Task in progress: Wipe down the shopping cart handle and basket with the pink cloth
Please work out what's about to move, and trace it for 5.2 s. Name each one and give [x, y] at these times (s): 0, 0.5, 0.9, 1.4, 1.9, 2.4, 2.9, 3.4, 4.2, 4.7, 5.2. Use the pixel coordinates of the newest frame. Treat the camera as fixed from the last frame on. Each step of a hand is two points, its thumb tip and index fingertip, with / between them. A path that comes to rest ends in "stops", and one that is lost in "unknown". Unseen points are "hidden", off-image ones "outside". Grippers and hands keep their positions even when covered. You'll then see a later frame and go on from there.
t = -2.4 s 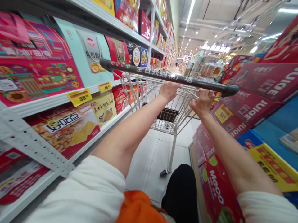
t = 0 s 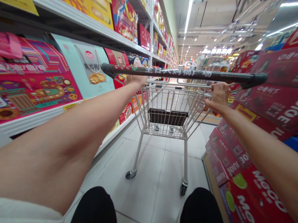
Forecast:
pink cloth: [156, 81] [152, 79] [148, 78] [145, 78] [161, 76] [147, 95] [142, 88] [150, 90] [156, 88] [164, 91] [178, 93]
right hand: [205, 100]/[209, 89] [207, 98]/[210, 89] [206, 97]/[210, 87] [206, 97]/[210, 86] [205, 97]/[206, 85] [206, 100]/[208, 83] [188, 102]/[188, 88] [189, 103]/[189, 89] [185, 104]/[186, 89] [185, 104]/[186, 91] [185, 105]/[186, 93]

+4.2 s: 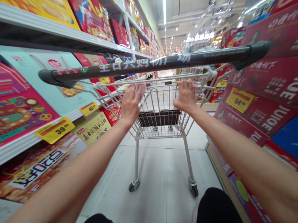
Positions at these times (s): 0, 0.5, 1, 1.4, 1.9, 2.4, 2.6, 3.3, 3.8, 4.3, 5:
metal shopping cart: [158, 108] [158, 110] [158, 112] [159, 112] [159, 113] [158, 112] [158, 112] [155, 112] stops
pink cloth: [139, 89] [149, 90] [164, 90] [160, 90] [165, 88] [177, 88] [164, 90] [183, 100] [181, 110] [180, 112] [167, 98]
left hand: [135, 100]/[141, 86] [144, 100]/[151, 85] [158, 101]/[168, 87] [152, 97]/[161, 86] [163, 92]/[167, 86] [171, 100]/[180, 84] [160, 104]/[165, 85] [177, 113]/[186, 98] [176, 118]/[183, 106] [175, 120]/[183, 109] [163, 108]/[170, 95]
right hand: [176, 100]/[173, 83] [176, 100]/[174, 86] [176, 102]/[174, 88] [180, 102]/[174, 85] [199, 106]/[195, 86] [199, 104]/[195, 87] [197, 103]/[194, 87] [198, 102]/[191, 91] [193, 103]/[189, 91] [193, 102]/[189, 92] [195, 105]/[189, 93]

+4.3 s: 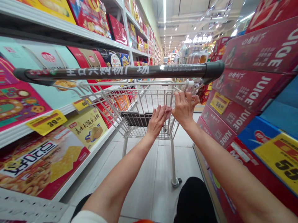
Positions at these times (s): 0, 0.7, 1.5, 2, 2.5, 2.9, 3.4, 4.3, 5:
metal shopping cart: [142, 110] [142, 111] [143, 113] [144, 114] [144, 114] [145, 114] [145, 114] [145, 114] [149, 116]
pink cloth: [166, 111] [155, 98] [153, 113] [143, 101] [140, 105] [142, 116] [123, 106] [114, 99] [125, 122]
left hand: [162, 118]/[169, 109] [152, 107]/[157, 97] [149, 118]/[158, 111] [137, 108]/[143, 98] [134, 112]/[141, 103] [135, 119]/[143, 116] [119, 111]/[125, 105] [109, 105]/[116, 98] [119, 126]/[126, 120]
right hand: [176, 104]/[174, 94] [178, 106]/[174, 95] [178, 107]/[174, 97] [178, 107]/[174, 97] [178, 107]/[174, 97] [179, 107]/[174, 98] [180, 107]/[176, 99] [177, 111]/[178, 97] [154, 114]/[148, 99]

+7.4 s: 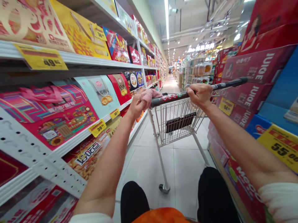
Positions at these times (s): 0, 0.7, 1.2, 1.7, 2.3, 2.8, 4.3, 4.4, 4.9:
metal shopping cart: [177, 115] [171, 118] [170, 116] [172, 114] [172, 113] [175, 114] [169, 118] stops
pink cloth: [148, 96] [167, 99] [171, 102] [167, 106] [185, 100] [190, 100] [200, 105] [193, 110] [187, 120]
left hand: [151, 96]/[155, 100] [168, 103]/[170, 105] [170, 105]/[172, 98] [165, 109]/[167, 109] [184, 103]/[184, 100] [190, 102]/[189, 99] [194, 109]/[196, 104] [190, 115]/[192, 110] [183, 123]/[182, 117]
right hand: [187, 89]/[194, 96] [202, 84]/[200, 90] [185, 89]/[187, 100] [197, 88]/[195, 99] [211, 84]/[206, 94] [217, 87]/[211, 94] [218, 84]/[211, 93] [218, 84]/[214, 95] [219, 85]/[210, 93]

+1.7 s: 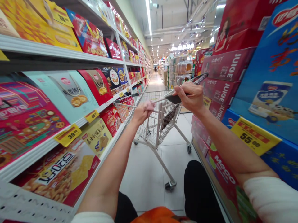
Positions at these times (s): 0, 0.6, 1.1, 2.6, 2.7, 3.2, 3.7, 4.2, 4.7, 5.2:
metal shopping cart: [153, 116] [153, 115] [156, 116] [151, 120] [151, 121] [150, 121] stops
pink cloth: [149, 107] [167, 100] [172, 100] [182, 104] [176, 110] [171, 120] [165, 120] [163, 122] [163, 120] [166, 118]
left hand: [148, 110]/[150, 110] [166, 103]/[166, 99] [172, 102]/[171, 99] [176, 109]/[178, 104] [173, 114]/[175, 110] [167, 124]/[165, 117] [164, 124]/[163, 118] [162, 125]/[160, 117] [163, 124]/[163, 116] [166, 120]/[165, 120]
right hand: [176, 88]/[175, 99] [189, 83]/[186, 94] [195, 86]/[191, 93] [196, 83]/[191, 92] [196, 84]/[193, 94] [197, 85]/[189, 92] [197, 84]/[191, 93] [197, 83]/[192, 93] [200, 83]/[195, 92] [200, 84]/[197, 92]

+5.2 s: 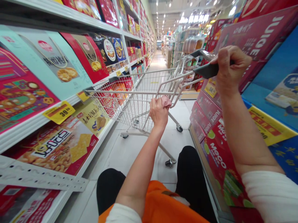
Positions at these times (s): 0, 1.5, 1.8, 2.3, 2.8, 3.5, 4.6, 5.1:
pink cloth: [165, 102] [184, 92] [181, 95] [177, 88] [159, 94] [168, 97] [172, 96] [171, 95]
left hand: [165, 103]/[164, 103] [181, 99]/[187, 88] [178, 95]/[182, 87] [175, 91]/[175, 83] [156, 97]/[156, 95] [163, 99]/[164, 96] [165, 99]/[166, 97] [175, 97]/[167, 96]
right hand: [223, 50]/[212, 66] [201, 66]/[206, 77] [203, 66]/[203, 76] [204, 69]/[201, 75] [206, 65]/[203, 75] [173, 87]/[176, 94] [181, 83]/[182, 90] [181, 83]/[185, 90]

